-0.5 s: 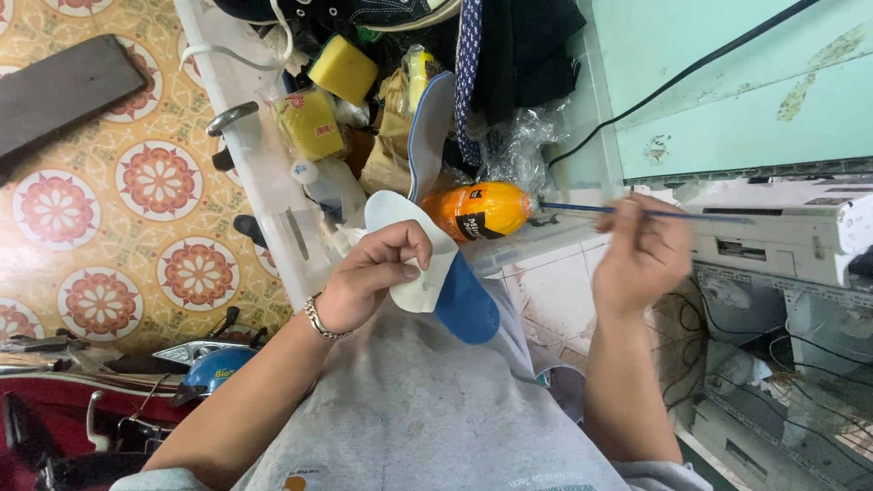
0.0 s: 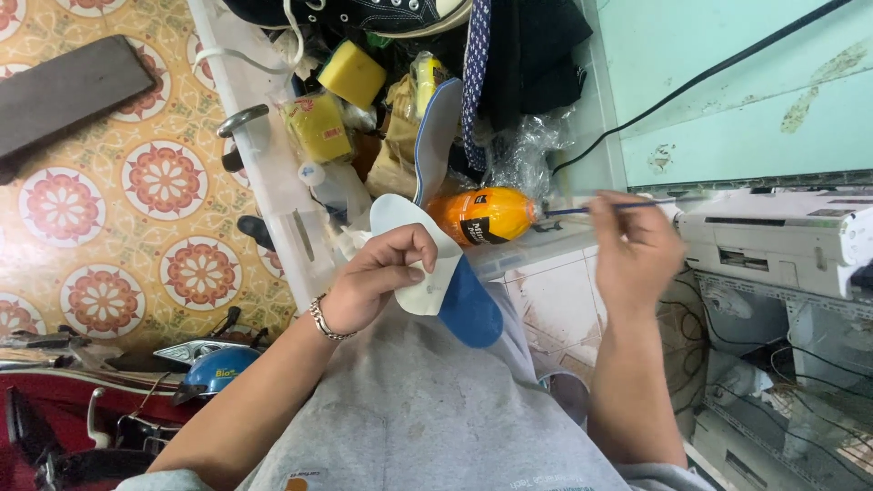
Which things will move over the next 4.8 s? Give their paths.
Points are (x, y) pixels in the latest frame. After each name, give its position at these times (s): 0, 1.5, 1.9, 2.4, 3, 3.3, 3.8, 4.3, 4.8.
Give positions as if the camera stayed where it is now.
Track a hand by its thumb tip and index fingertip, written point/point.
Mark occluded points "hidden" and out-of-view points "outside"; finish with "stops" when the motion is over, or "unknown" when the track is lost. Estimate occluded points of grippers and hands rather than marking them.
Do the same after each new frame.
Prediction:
blue insole with white cover layer: (438, 273) (439, 272) (436, 271) (435, 269) (414, 255) (412, 256) (414, 257) (414, 255) (408, 261)
thin blue paintbrush: (580, 210) (585, 271) (596, 276) (588, 271) (557, 266) (589, 288) (684, 241) (653, 221) (570, 204)
left hand: (416, 275)/(426, 268) (420, 274)/(432, 269) (421, 273)/(432, 268) (419, 270)/(431, 267) (448, 313)/(423, 231) (424, 290)/(421, 255) (386, 287)/(427, 285) (399, 284)/(419, 284) (440, 330)/(443, 333)
right hand: (604, 197)/(600, 195) (615, 258)/(614, 260) (615, 261)/(618, 264) (609, 259)/(607, 264) (562, 257)/(563, 262) (599, 276)/(598, 283) (711, 238)/(713, 241) (662, 207)/(664, 211) (556, 190)/(564, 181)

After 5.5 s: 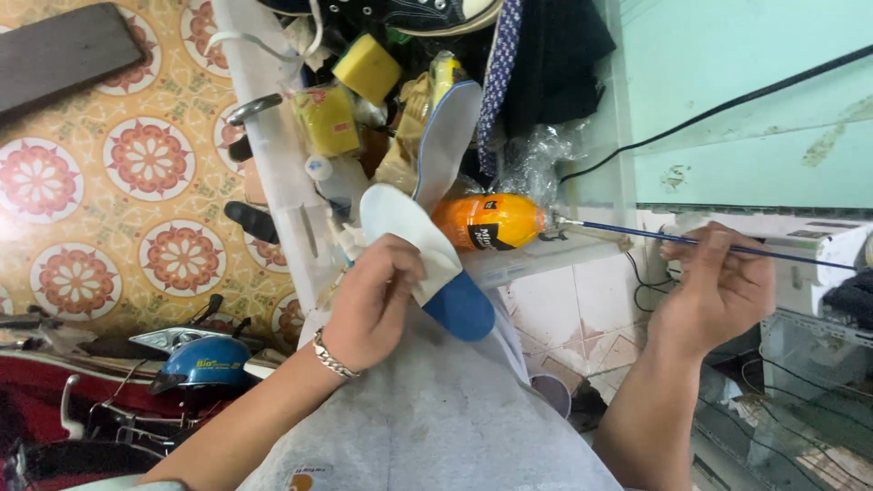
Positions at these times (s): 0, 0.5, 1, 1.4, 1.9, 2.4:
blue insole with white cover layer: (430, 265) (438, 276) stops
thin blue paintbrush: (703, 243) (696, 249) (583, 280) (551, 282) stops
left hand: (400, 271)/(418, 280) (405, 234)/(404, 248) stops
right hand: (723, 232)/(718, 235) (725, 242)/(715, 258) (621, 263)/(616, 265) (579, 263)/(574, 259) (575, 263)/(570, 260) (576, 264)/(570, 266)

